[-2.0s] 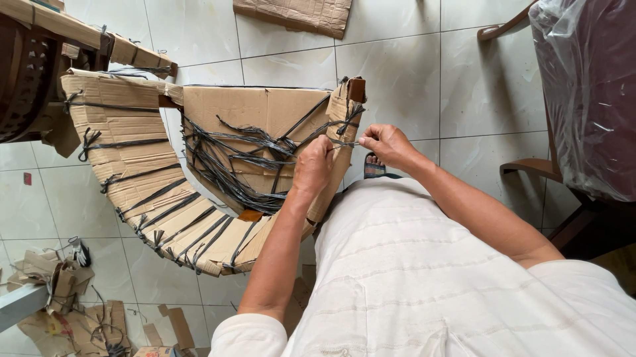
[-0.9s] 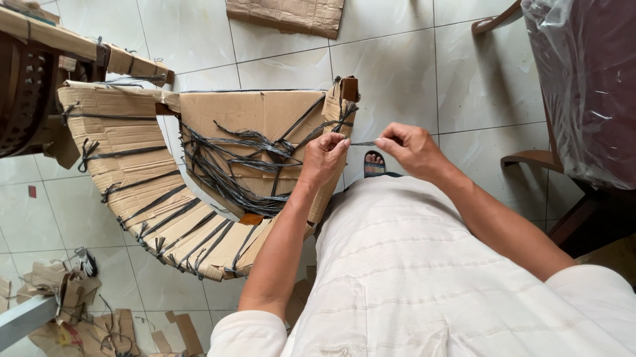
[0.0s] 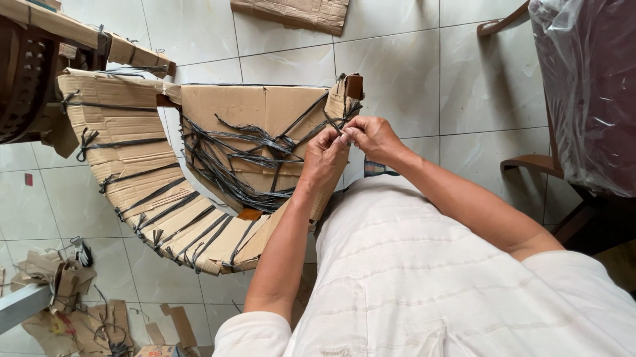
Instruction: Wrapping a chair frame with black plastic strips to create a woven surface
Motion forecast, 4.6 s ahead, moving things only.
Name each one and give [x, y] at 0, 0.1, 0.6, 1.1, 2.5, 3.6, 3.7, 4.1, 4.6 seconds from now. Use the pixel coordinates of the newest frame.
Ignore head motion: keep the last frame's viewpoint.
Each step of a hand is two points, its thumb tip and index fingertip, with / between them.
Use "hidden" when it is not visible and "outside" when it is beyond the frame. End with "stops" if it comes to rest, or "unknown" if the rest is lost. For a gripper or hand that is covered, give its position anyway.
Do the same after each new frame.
left hand: [346, 135]/[349, 138] [344, 133]/[345, 133] [336, 132]/[331, 121] [341, 143]/[333, 125] [346, 142]/[344, 141] [325, 165]/[322, 162] [324, 185]/[317, 175] [304, 222]/[295, 214] [274, 220]/[271, 214]
right hand: [349, 129]/[345, 133] [350, 131]/[346, 133] [345, 133]/[344, 131] [344, 132]/[342, 130] [350, 139]/[348, 139] [408, 145]/[407, 143] [430, 166]/[432, 163] [413, 197]/[420, 192] [382, 174]/[379, 173]

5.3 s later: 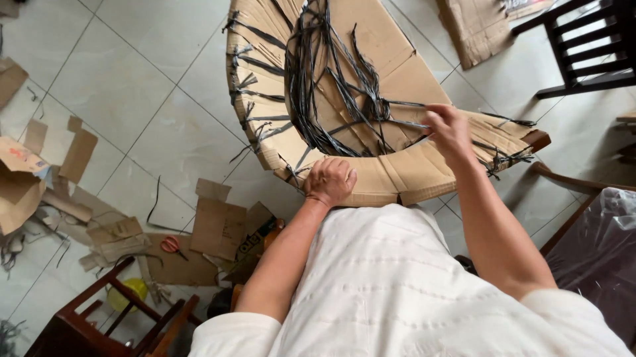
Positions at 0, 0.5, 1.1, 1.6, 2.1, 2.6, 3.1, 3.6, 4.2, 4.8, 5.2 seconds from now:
black plastic strip: hidden hidden [375, 119] [372, 121] [383, 126] [399, 164] [402, 189] [409, 199] [503, 195] [493, 236] [483, 270]
left hand: [356, 170]/[346, 171] [346, 169]/[339, 163] [344, 171]/[339, 167] [342, 171]/[337, 167] [365, 169]/[354, 155] [360, 178]/[359, 192] [407, 153]/[411, 177] [382, 127]/[379, 151] [427, 170]/[424, 148] [424, 202]/[407, 220] [441, 224]/[426, 227]
right hand: [428, 114]/[428, 107] [375, 133]/[373, 132] [382, 125]/[377, 121] [380, 131]/[374, 129] [402, 135]/[390, 113] [467, 161]/[456, 135] [411, 213]/[408, 199] [433, 232]/[434, 225] [509, 204]/[522, 200] [532, 228]/[546, 227] [496, 269]/[521, 268]

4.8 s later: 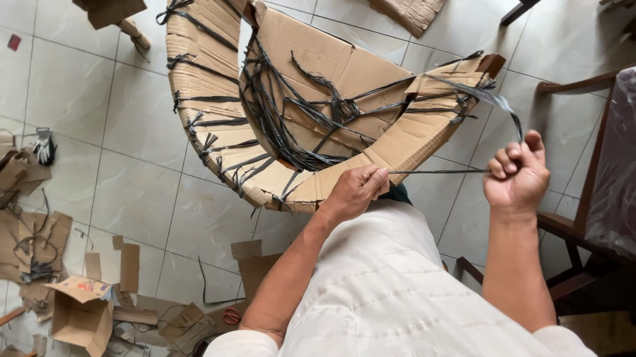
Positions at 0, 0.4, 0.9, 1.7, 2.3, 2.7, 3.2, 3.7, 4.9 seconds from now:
black plastic strip: [477, 171] [496, 210] [448, 182] [450, 223] [416, 164] [396, 131] [378, 142] [389, 128] [450, 147]
left hand: [386, 170]/[381, 193] [422, 183]/[412, 193] [425, 154]/[423, 162] [414, 134]/[400, 140] [387, 142]/[379, 149] [391, 124]/[392, 133] [377, 129]/[383, 131] [382, 119]/[388, 124] [442, 150]/[437, 156]
right hand: [521, 146]/[533, 137] [517, 203]/[544, 191] [455, 183]/[447, 178] [460, 183]/[458, 182] [411, 167]/[409, 166] [403, 184]/[402, 184] [405, 179]/[404, 178] [437, 163]/[427, 168] [465, 146]/[459, 156]

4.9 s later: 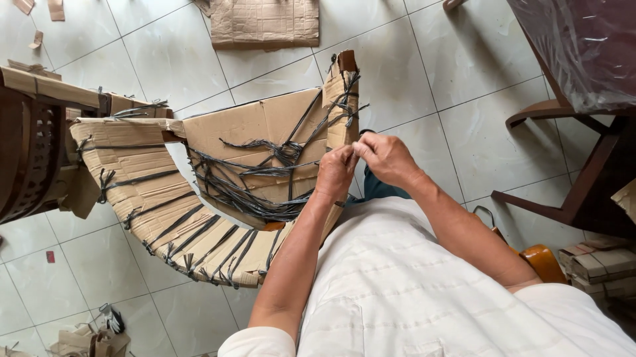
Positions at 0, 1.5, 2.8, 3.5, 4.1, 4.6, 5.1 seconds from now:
black plastic strip: [354, 148] [360, 145] [340, 150] [345, 151] [340, 150] [352, 148] [353, 143]
left hand: [355, 150]/[357, 156] [347, 141]/[342, 154] [338, 128]/[339, 134] [352, 161]/[338, 156] [337, 145]/[341, 154] [327, 138]/[335, 145] [353, 150]/[353, 145]
right hand: [355, 145]/[360, 153] [384, 139]/[384, 138] [348, 152]/[349, 155] [347, 150]/[345, 152] [345, 151]/[345, 151] [376, 150]/[376, 152] [357, 143]/[358, 145]

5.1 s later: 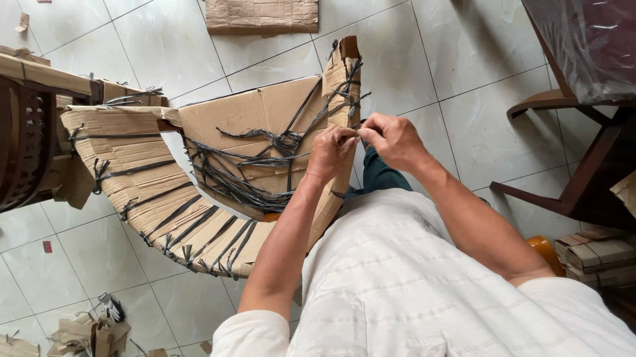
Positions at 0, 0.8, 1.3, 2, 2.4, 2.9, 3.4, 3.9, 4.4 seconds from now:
black plastic strip: [357, 132] [355, 132] [347, 128] [350, 131] [351, 132] [347, 133] [347, 133] [342, 131] [342, 130]
left hand: [355, 139]/[356, 134] [355, 139]/[354, 136] [349, 127]/[347, 130] [350, 127]/[350, 130] [351, 127]/[352, 129] [347, 127]/[349, 131] [346, 126]/[343, 126] [342, 136]/[335, 123] [345, 139]/[335, 122]
right hand: [361, 132]/[362, 134] [355, 126]/[352, 133] [355, 131]/[352, 130] [356, 119]/[357, 136] [358, 119]/[355, 125] [353, 129]/[354, 133] [352, 128]/[349, 128] [347, 133]/[345, 130] [349, 132]/[344, 131]

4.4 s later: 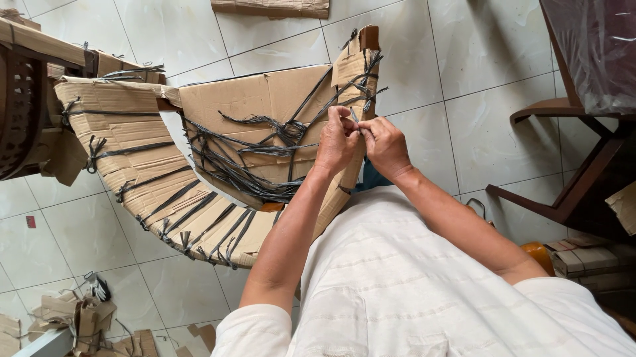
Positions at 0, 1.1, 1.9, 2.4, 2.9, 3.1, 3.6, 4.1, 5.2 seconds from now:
black plastic strip: [356, 124] [358, 134] [360, 137] [359, 138] [349, 135] stops
left hand: [356, 134]/[348, 115] [355, 142]/[356, 134] [356, 141]/[354, 144] [348, 148]/[344, 145] [341, 213]/[324, 192] [344, 210]/[325, 189] [349, 206]/[329, 196] [327, 192]/[321, 201] [310, 196]/[306, 203]
right hand: [363, 127]/[358, 125] [362, 133]/[360, 135] [369, 127]/[372, 133] [383, 125]/[382, 129] [435, 213]/[442, 219] [428, 206]/[434, 206] [379, 108]/[376, 108] [286, 129]/[287, 129] [301, 148]/[301, 149]

